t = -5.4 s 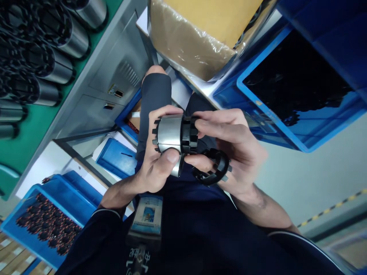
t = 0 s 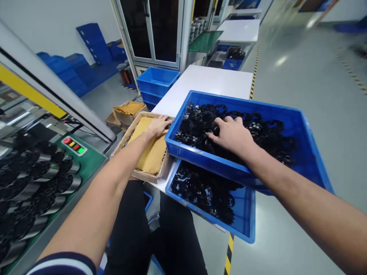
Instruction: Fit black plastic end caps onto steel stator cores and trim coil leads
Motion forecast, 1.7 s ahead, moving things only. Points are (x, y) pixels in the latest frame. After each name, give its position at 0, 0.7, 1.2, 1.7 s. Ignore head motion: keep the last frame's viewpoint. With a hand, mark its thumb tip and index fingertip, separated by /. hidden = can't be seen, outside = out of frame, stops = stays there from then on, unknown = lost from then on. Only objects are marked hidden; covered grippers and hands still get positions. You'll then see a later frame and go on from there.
pair of steel stator cores: (150, 137) (133, 152) (129, 270) outside
handful of black plastic end caps: hidden hidden (231, 119) outside
left hand: (173, 129)/(172, 123) (122, 143)/(139, 140) (112, 247)/(133, 248) outside/(83, 254)
right hand: (208, 132)/(214, 124) (213, 132)/(214, 126) (218, 120)/(224, 106) outside

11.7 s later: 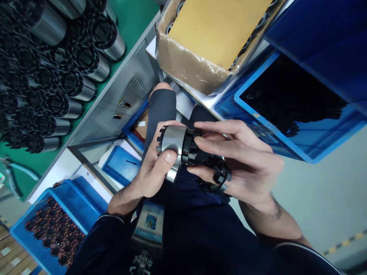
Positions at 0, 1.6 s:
pair of steel stator cores: (174, 148) (169, 137)
black plastic end cap: (191, 146) (175, 118)
black plastic end cap: (214, 173) (181, 153)
left hand: (172, 147)/(185, 127) (150, 105)/(181, 124)
right hand: (186, 166)/(192, 140) (179, 171)/(178, 155)

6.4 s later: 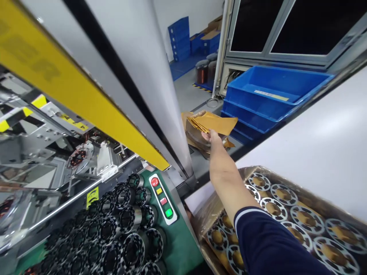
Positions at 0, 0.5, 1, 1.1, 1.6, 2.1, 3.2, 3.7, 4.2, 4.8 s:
yellow paper sheet: (217, 123) (215, 131) (216, 137) stops
right hand: (206, 123)/(206, 126) (225, 124)/(225, 127) (203, 220)/(208, 208) (189, 252)/(195, 236) outside (174, 257)/(181, 236) (187, 200)/(194, 195) stops

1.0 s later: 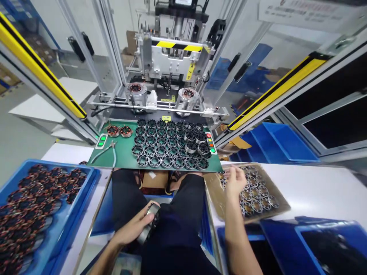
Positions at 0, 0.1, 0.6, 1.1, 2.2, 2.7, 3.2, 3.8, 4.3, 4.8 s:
pair of steel stator cores: (149, 222) (148, 223) (146, 215) (123, 179) (121, 182) (121, 180) (120, 180) (108, 185) (156, 132) (164, 129)
left hand: (152, 212)/(159, 205) (147, 212)/(155, 204) (140, 203)/(145, 194) (114, 159)/(124, 154) (120, 157)/(130, 154) (119, 156)/(131, 153) (119, 156)/(130, 153) (112, 159)/(123, 161) (171, 134)/(169, 124) (177, 132)/(178, 121)
right hand: (232, 162)/(232, 162) (217, 169)/(219, 168) (155, 190)/(157, 186) (222, 161)/(223, 160) (224, 153)/(226, 154) (224, 153)/(225, 154) (224, 152)/(226, 154) (223, 152)/(224, 154) (222, 152)/(219, 158) (224, 151)/(216, 158)

